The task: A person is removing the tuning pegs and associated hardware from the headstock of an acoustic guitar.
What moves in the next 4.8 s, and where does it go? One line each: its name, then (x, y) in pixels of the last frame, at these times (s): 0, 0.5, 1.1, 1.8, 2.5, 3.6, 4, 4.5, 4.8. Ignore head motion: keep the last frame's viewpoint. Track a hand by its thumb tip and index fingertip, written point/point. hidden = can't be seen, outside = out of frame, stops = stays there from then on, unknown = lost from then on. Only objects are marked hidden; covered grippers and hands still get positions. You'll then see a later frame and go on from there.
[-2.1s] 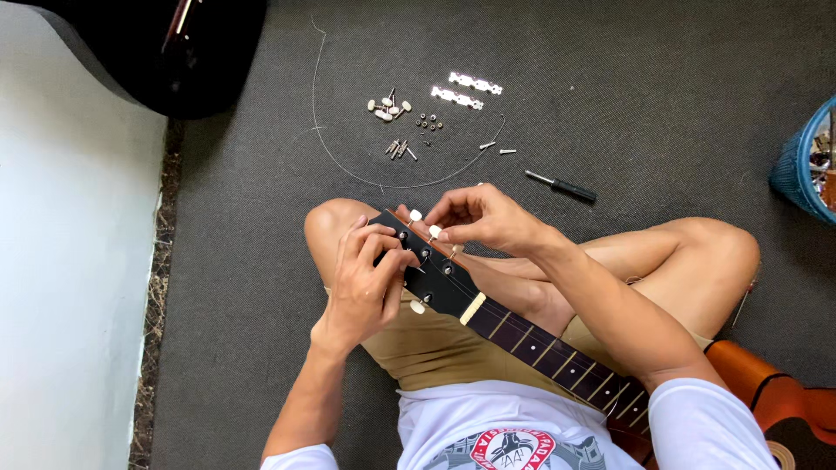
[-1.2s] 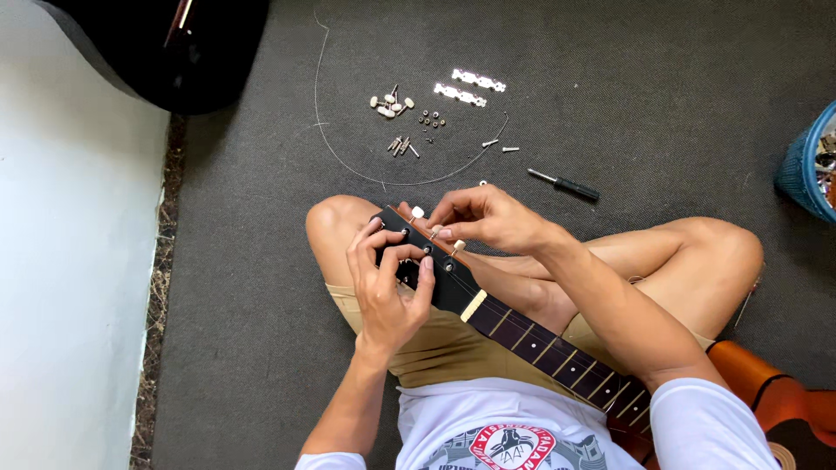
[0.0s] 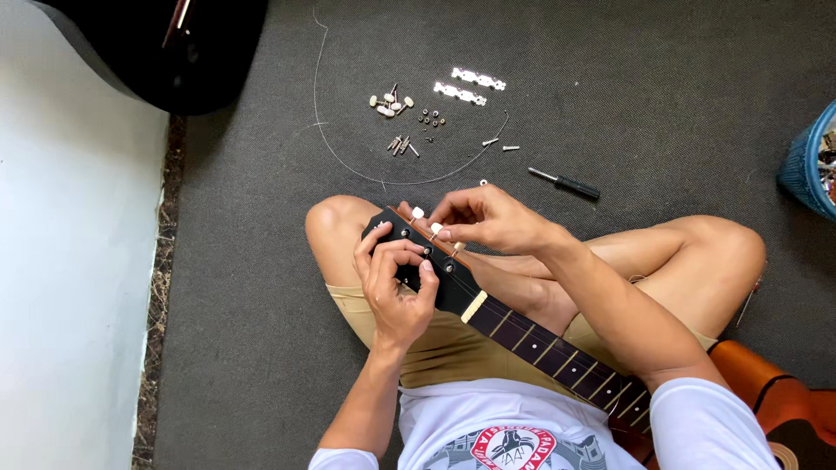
right hand: (437, 238)/(429, 230) (438, 228)/(432, 229) (444, 231)/(430, 217) (438, 213)/(463, 239) (443, 229)/(439, 229) (442, 216)/(451, 232) (443, 229)/(449, 236) (441, 233)/(436, 231) (437, 222)/(457, 237)

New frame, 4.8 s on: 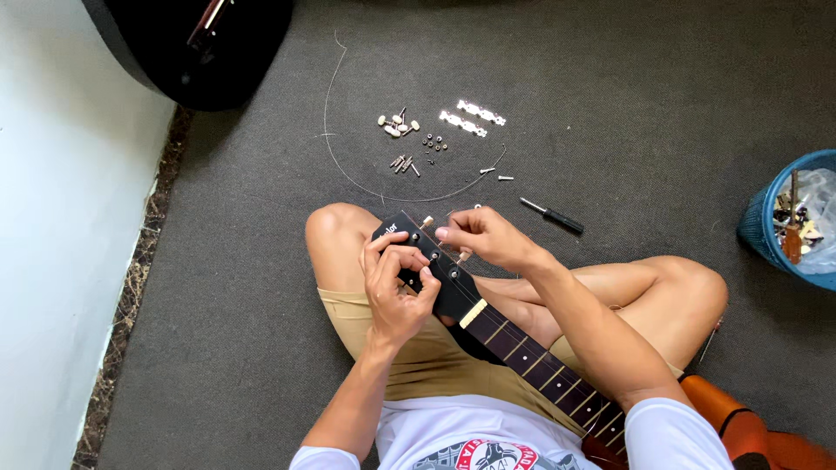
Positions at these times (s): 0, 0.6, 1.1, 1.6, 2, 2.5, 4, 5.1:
left hand: (426, 265)/(419, 275) (427, 266)/(420, 276) (425, 265)/(418, 276) (424, 265)/(417, 276) (422, 270)/(414, 278) (424, 271)/(415, 278) (420, 259)/(423, 253) (371, 294)/(377, 288)
right hand: (438, 233)/(455, 249) (443, 243)/(445, 243) (445, 231)/(442, 237) (443, 242)/(440, 244) (444, 239)/(442, 230) (436, 260)/(447, 256) (461, 246)/(459, 246) (500, 343)/(495, 328)

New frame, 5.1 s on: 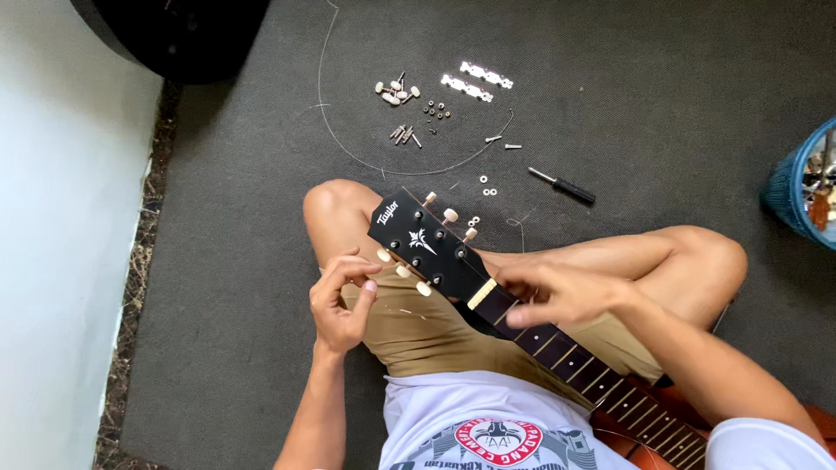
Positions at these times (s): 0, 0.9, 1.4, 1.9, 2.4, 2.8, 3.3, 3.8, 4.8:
orange-brown acoustic guitar with black headstock: (562, 356) (588, 322) (588, 327) (576, 323) (563, 322) (569, 332) (563, 330) stops
left hand: (371, 277)/(378, 271) (416, 256)/(409, 241) (456, 208)/(444, 189) (418, 206)/(377, 183) (404, 190)/(388, 181) (416, 203)/(406, 195) (420, 211)/(413, 202) (422, 209)/(414, 201) (420, 204)/(414, 201)
right hand: (506, 324)/(501, 308) (485, 281)/(496, 265) (502, 219)/(522, 250) (469, 181)/(448, 159) (470, 192)/(446, 170) (457, 194)/(438, 184) (455, 186)/(446, 201) (453, 195)/(442, 191) (450, 188)/(437, 181)

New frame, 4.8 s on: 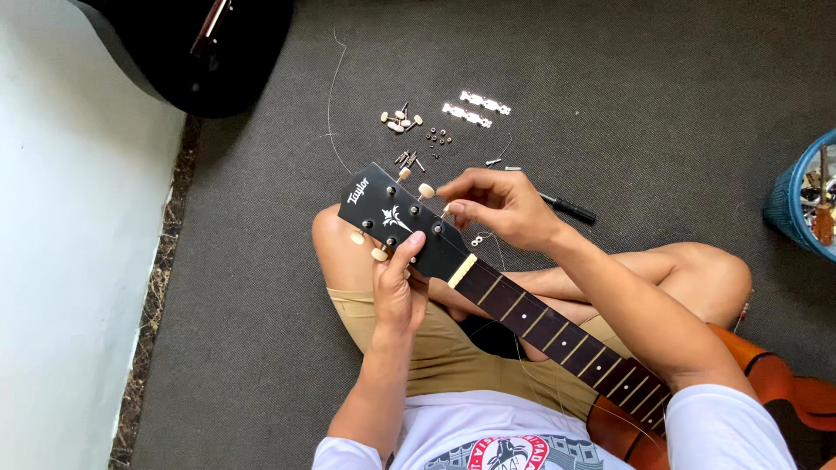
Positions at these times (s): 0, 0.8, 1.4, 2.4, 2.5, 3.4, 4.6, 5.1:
right hand: (450, 205)/(438, 198) (443, 203)/(449, 214) (453, 214)/(440, 206) (449, 213)/(440, 204) (449, 212)/(440, 205) (441, 204)/(444, 210) (453, 220)/(438, 202) (443, 212)/(449, 220)

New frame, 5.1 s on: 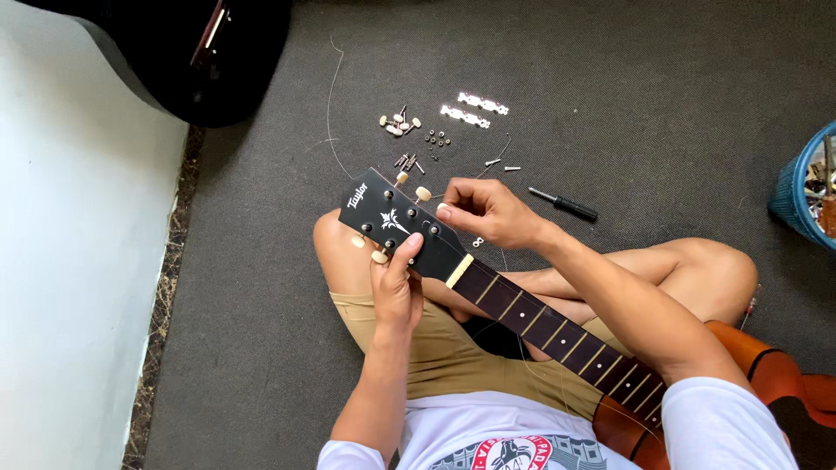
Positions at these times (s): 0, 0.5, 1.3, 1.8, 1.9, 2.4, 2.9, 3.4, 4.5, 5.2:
right hand: (442, 213)/(447, 220) (447, 215)/(434, 194) (443, 209)/(447, 219) (445, 216)/(436, 208) (443, 213)/(441, 215) (438, 210)/(446, 218) (443, 210)/(447, 218) (445, 209)/(444, 211) (441, 211)/(437, 211) (440, 210)/(447, 221)

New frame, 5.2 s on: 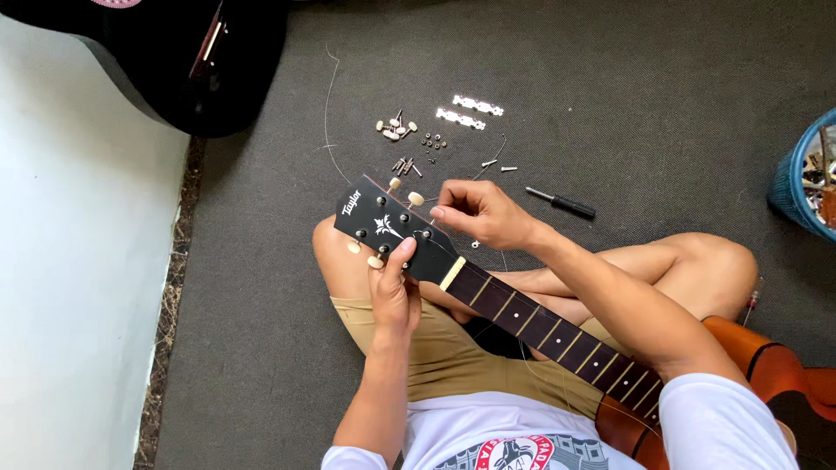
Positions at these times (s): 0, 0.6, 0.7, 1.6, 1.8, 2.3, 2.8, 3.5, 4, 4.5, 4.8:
right hand: (435, 212)/(442, 222) (444, 222)/(428, 206) (445, 221)/(430, 208) (445, 220)/(431, 207) (440, 221)/(433, 216) (437, 215)/(440, 221) (439, 220)/(428, 207) (432, 210)/(435, 217) (440, 214)/(436, 218) (436, 214)/(434, 218) (443, 221)/(428, 209)

